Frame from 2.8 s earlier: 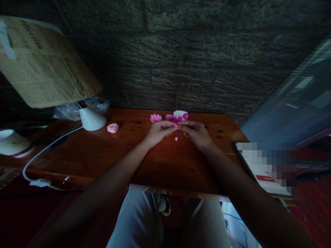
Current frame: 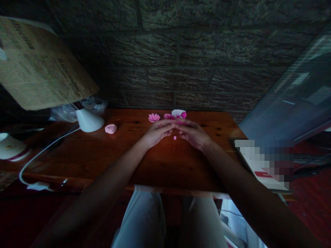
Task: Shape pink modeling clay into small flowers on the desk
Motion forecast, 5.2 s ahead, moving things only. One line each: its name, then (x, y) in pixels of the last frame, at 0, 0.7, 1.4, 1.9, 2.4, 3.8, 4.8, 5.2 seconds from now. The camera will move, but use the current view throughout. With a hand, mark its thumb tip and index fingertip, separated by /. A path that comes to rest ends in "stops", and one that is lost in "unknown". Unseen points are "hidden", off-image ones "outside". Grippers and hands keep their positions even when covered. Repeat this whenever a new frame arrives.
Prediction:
right hand: (175, 127)/(173, 121) (174, 127)/(174, 122) (175, 127)/(174, 119) (174, 127)/(174, 120) (173, 128)/(173, 121) (176, 125)/(177, 123) (173, 135)/(171, 134) (174, 134)/(171, 131)

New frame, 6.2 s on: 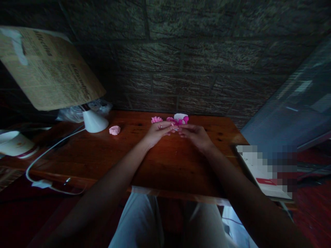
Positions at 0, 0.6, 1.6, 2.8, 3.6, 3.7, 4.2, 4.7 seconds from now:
small pink clay piece: (176, 127) (176, 128) (174, 126) (178, 130) (176, 129) (177, 128) (171, 136) (175, 128)
left hand: (175, 128)/(176, 125) (176, 128)/(175, 126) (175, 125)/(174, 127) (179, 131)/(179, 129) (175, 129)/(176, 127) (174, 129)/(175, 127) (172, 123)/(171, 120) (173, 128)/(172, 131)
right hand: (177, 130)/(177, 128) (177, 130)/(175, 129) (177, 133)/(175, 131) (175, 130)/(175, 132) (177, 129)/(175, 129) (178, 128)/(177, 128) (172, 138)/(170, 138) (175, 130)/(174, 130)

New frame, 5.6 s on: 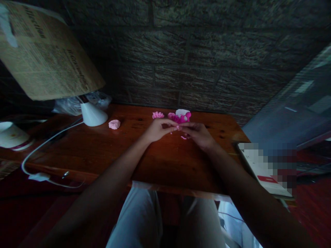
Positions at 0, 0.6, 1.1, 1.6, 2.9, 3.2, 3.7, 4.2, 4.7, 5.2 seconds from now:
small pink clay piece: (178, 127) (178, 129) (178, 128) (178, 128) (182, 126) (177, 126) (175, 127) (178, 131) (180, 127) (185, 120)
left hand: (178, 129)/(179, 128) (171, 124)/(171, 125) (173, 140)/(173, 137) (178, 130)/(179, 128) (167, 112)/(166, 115) (174, 128)/(175, 126) (174, 128)/(175, 127) (169, 130)/(166, 132) (171, 128)/(172, 130) (183, 138)/(184, 139)
right hand: (177, 129)/(176, 129) (177, 130)/(177, 130) (177, 130)/(176, 129) (177, 129)/(179, 127) (182, 129)/(180, 125) (179, 127)/(177, 129) (177, 131)/(173, 133) (177, 132)/(177, 135) (180, 128)/(178, 129) (183, 121)/(181, 122)

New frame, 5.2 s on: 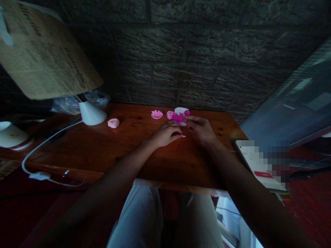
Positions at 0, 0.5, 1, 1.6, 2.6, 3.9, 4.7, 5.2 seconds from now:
small pink clay piece: (184, 118) (185, 119) (181, 122) stops
thin pink clay sliver: (184, 136) (181, 127) (178, 123) hidden hidden hidden hidden hidden
left hand: (182, 137)/(183, 137) (181, 128)/(181, 128) (179, 123)/(178, 123) (179, 122)/(178, 127) (180, 124)/(180, 123) stops
right hand: (182, 119)/(180, 121) (182, 118)/(183, 124) (179, 123)/(177, 123) (178, 124)/(176, 124) (177, 123)/(177, 127) stops

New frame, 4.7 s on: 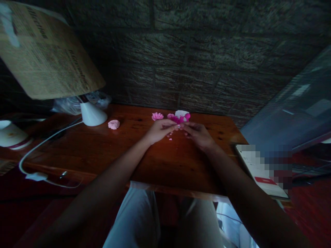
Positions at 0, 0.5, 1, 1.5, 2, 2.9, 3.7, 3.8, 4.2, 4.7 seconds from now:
left hand: (180, 127)/(179, 128) (178, 127)/(179, 127) (180, 129)/(180, 130) (179, 129)/(180, 128) (179, 127)/(179, 125) (178, 126)/(178, 124) (177, 126)/(178, 123) (177, 126)/(178, 122) stops
right hand: (179, 125)/(178, 128) (180, 124)/(179, 127) (180, 125)/(179, 127) (179, 125)/(178, 128) (180, 125)/(179, 126) (183, 122)/(184, 122) (181, 125)/(180, 126) (182, 125)/(181, 124) (182, 123)/(189, 122) (184, 124)/(185, 120)

